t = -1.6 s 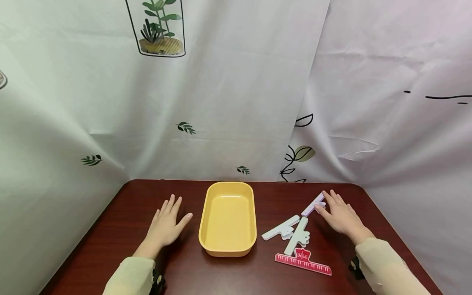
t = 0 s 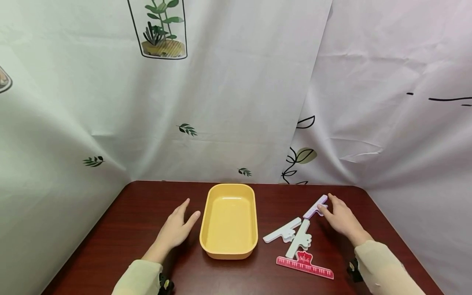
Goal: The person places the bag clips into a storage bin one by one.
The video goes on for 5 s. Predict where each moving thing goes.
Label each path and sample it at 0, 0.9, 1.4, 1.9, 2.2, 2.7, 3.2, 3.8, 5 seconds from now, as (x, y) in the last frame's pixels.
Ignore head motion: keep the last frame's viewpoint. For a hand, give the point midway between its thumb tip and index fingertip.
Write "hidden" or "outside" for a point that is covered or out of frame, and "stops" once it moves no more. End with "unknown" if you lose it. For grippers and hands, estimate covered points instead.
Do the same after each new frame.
left hand: (189, 207) (196, 210) (197, 212) (199, 213) stops
right hand: (323, 202) (324, 205) (324, 206) (324, 209) (324, 210) (322, 209) (322, 210) stops

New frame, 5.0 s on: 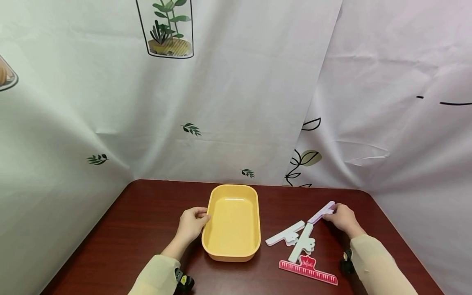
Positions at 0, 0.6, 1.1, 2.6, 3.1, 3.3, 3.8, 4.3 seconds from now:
lavender bag clip: (322, 212) (324, 213) (323, 210) (318, 205) (315, 205) (314, 205) (309, 204) (304, 203)
right hand: (328, 217) (329, 215) (330, 212) (324, 205) (321, 205) (320, 204) (315, 203) (310, 202)

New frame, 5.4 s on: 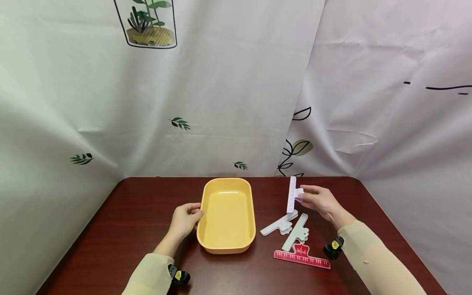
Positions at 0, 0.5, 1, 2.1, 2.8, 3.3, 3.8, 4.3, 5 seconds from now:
lavender bag clip: (293, 194) (290, 195) (287, 196) (281, 197) (277, 198) (273, 198) (269, 199) (265, 201) (260, 203)
right hand: (299, 192) (296, 193) (293, 194) (287, 195) (282, 196) (278, 197) (274, 197) (269, 198) (265, 199)

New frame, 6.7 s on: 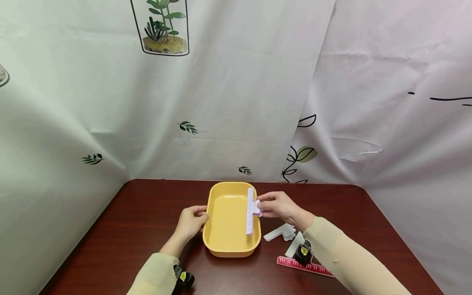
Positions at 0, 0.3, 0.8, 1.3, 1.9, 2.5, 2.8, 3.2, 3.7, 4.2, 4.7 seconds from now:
lavender bag clip: (251, 210) (250, 211) (246, 213) (242, 215) (236, 216) (232, 218) (230, 219) (228, 220) (226, 222) (223, 219) (221, 218)
right hand: (253, 205) (252, 205) (247, 208) (242, 210) (237, 213) (233, 214) (230, 215) (228, 216) (224, 216) (222, 214) (219, 213)

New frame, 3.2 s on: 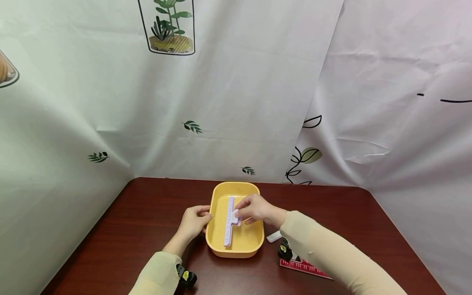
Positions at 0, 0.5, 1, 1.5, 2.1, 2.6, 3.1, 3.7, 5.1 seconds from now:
lavender bag clip: (231, 220) (229, 222) (226, 219) (224, 218) (223, 216) (221, 215) (220, 216) (220, 218) (220, 221)
right hand: (231, 216) (228, 216) (225, 214) (223, 212) (221, 211) (219, 211) (218, 211) (218, 214) (220, 215)

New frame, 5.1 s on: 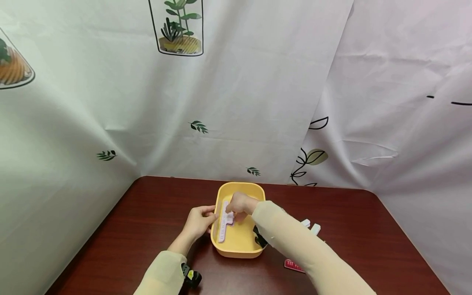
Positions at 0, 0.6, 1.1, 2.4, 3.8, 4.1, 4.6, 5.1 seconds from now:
right hand: (225, 215) (224, 212) (223, 215) (227, 213) (234, 211) (236, 212) (240, 212) (242, 213)

